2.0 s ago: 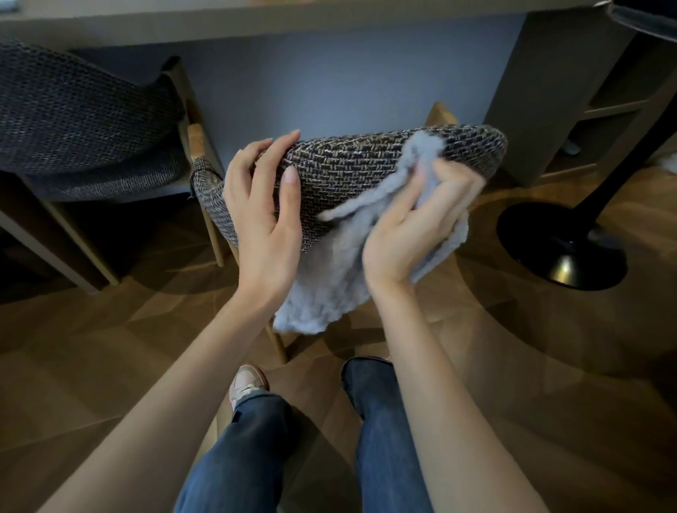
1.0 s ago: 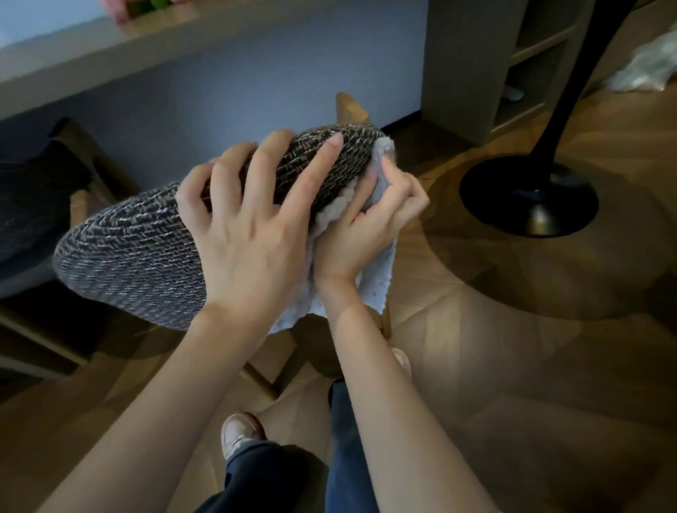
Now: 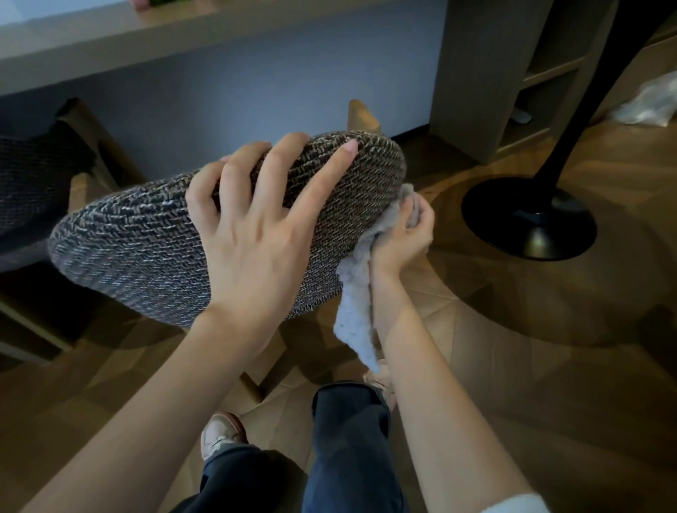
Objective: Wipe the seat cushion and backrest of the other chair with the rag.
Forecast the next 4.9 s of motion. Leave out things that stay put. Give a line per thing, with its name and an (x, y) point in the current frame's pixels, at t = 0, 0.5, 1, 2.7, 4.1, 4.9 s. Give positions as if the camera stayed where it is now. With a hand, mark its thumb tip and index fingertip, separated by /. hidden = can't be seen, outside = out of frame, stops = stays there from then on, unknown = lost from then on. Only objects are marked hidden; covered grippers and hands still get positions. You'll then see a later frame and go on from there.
light grey rag: (362, 270) (340, 302) (314, 269) (280, 292) (232, 342) (154, 321)
woven grey chair with wooden legs: (238, 238) (232, 240) (234, 245) (232, 248) (238, 252) (235, 253)
left hand: (295, 179)/(330, 137) (295, 184)/(333, 142) (284, 196)/(312, 148) (161, 258)/(186, 198) (115, 309)/(107, 224) (120, 330)/outside
right hand: (405, 202)/(410, 197) (385, 240)/(392, 225) (381, 183)/(392, 173) (343, 228)/(355, 218) (278, 306)/(282, 306) (212, 241)/(222, 248)

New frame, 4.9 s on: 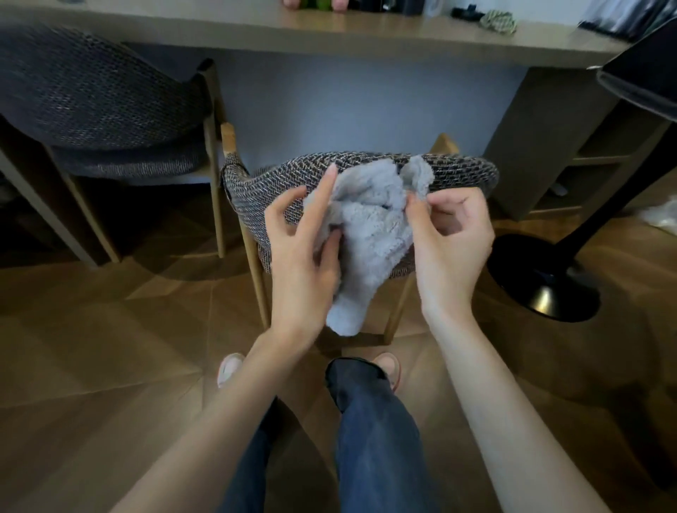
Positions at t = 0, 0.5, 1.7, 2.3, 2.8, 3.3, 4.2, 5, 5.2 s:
light grey rag: (368, 227) (363, 236) (326, 292) (296, 208) (295, 271) (265, 201) (273, 271) (237, 195) (237, 208)
left hand: (330, 230)/(325, 167) (343, 234)/(356, 206) (316, 288)/(318, 277) (295, 210)/(289, 200) (289, 270)/(289, 262) (256, 202)/(248, 185) (269, 269)/(262, 260) (235, 212)/(223, 201) (222, 204)/(229, 202)
right hand: (414, 194)/(428, 199) (390, 238)/(395, 205) (345, 291)/(339, 279) (317, 208)/(319, 193) (309, 268)/(304, 253) (293, 201)/(289, 189) (293, 276)/(288, 267) (273, 178)/(270, 163) (272, 175)/(269, 162)

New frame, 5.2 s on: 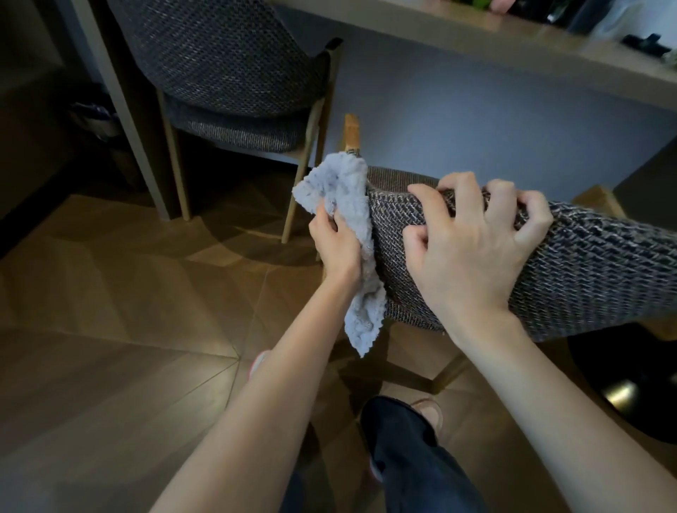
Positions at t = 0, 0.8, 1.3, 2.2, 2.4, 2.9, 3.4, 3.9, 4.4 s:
light grey rag: (347, 217) (333, 212) (345, 198) (360, 230) (358, 243) (402, 319) (450, 496) outside (641, 331)
woven grey chair with wooden legs: (502, 270) (486, 266) (497, 268) (493, 267) (489, 267) (497, 271) (490, 282) stops
left hand: (333, 209)/(338, 206) (321, 204)/(324, 189) (356, 158)/(343, 163) (367, 207)/(354, 211) (363, 231)/(348, 229) (374, 261)/(364, 264) (415, 355)/(450, 342) outside/(566, 347) (619, 232)/(492, 174)
right hand: (439, 205)/(429, 183) (438, 206)/(429, 187) (435, 206)/(428, 188) (437, 200)/(425, 190) (445, 198)/(427, 188) (438, 216)/(423, 194) (446, 500)/(462, 414) outside (643, 302)/outside

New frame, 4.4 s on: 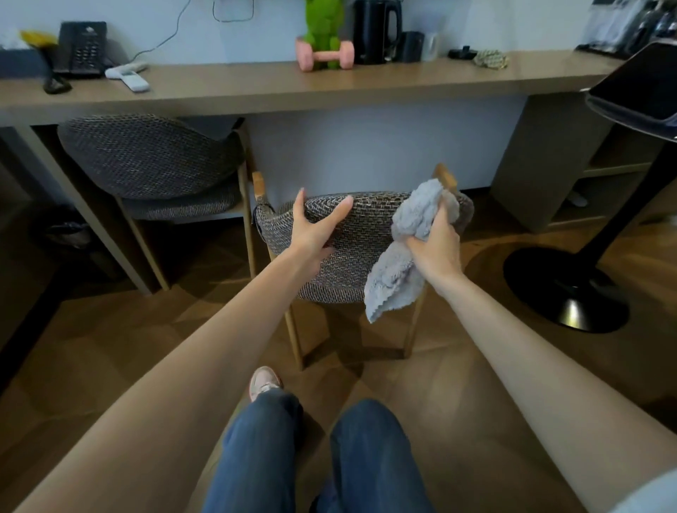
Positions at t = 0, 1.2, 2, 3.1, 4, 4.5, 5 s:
light grey rag: (407, 243) (372, 300) (362, 268) (321, 271) (321, 273) (309, 276) (287, 270)
woven grey chair with wooden legs: (358, 243) (358, 243) (358, 243) (333, 237) (346, 220) (353, 216) (353, 216)
left hand: (352, 202)/(309, 191) (317, 271)/(314, 268) (342, 275)/(346, 251) (299, 284)/(302, 275) (292, 277)/(299, 265) (307, 269)/(303, 257) (272, 252)/(270, 245)
right hand: (395, 229)/(433, 192) (372, 281)/(389, 266) (359, 264)/(366, 251) (325, 273)/(324, 262) (319, 274)/(324, 263) (317, 276)/(315, 268) (295, 262)/(288, 246)

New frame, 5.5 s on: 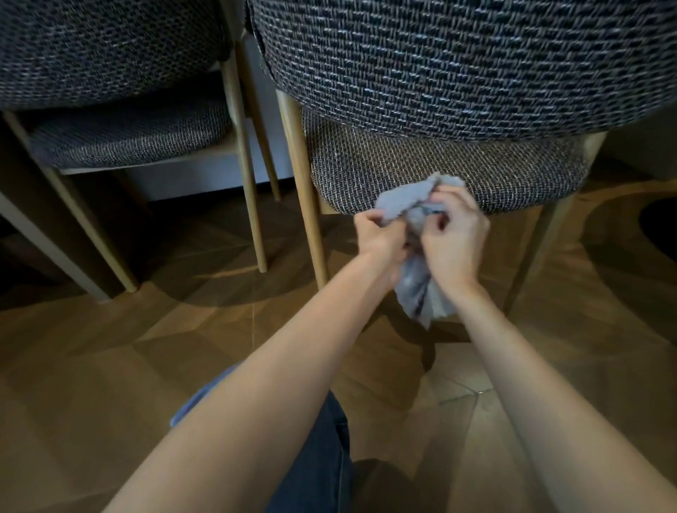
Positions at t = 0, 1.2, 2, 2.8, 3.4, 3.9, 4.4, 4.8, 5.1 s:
light grey rag: (418, 238) (300, 195) (326, 333) (579, 300) (589, 184) (539, 244) (508, 296) (576, 280) outside
left hand: (401, 225)/(382, 212) (290, 178)/(285, 162) (330, 334)/(326, 325) (561, 267)/(584, 248) (538, 202)/(567, 171) (534, 201)/(564, 172) (520, 207)/(561, 173) (568, 222)/(590, 179) outside
right hand: (438, 220)/(425, 202) (303, 226)/(301, 191) (348, 348)/(338, 334) (589, 256)/(620, 247) (595, 139)/(592, 122) (534, 241)/(543, 229) (509, 302)/(512, 297) (600, 276)/(598, 264) outside

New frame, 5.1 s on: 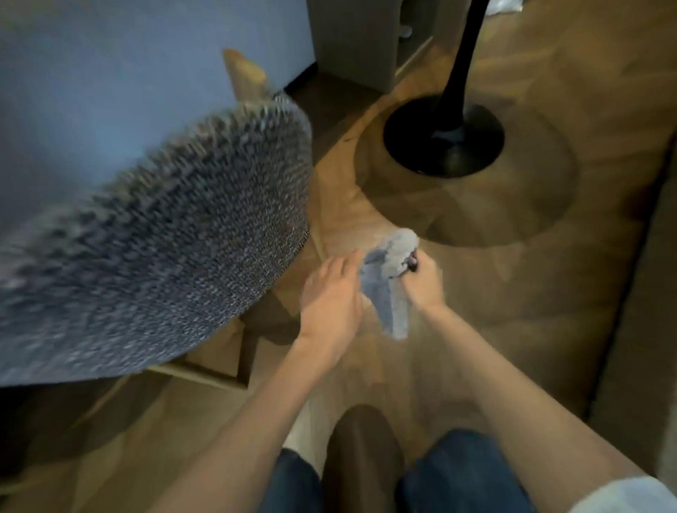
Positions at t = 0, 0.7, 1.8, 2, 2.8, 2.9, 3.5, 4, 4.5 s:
light grey rag: (387, 277) (508, 3) outside hidden (344, 74) (343, 74) (242, 155) (266, 175) (250, 214)
woven grey chair with wooden legs: (180, 254) (180, 254) (139, 304) (111, 312) (77, 305) (78, 304) (124, 324) (192, 282) (255, 247)
left hand: (353, 280)/(353, 239) (15, 110)/outside outside unknown
right hand: (401, 271)/(393, 266) outside outside unknown

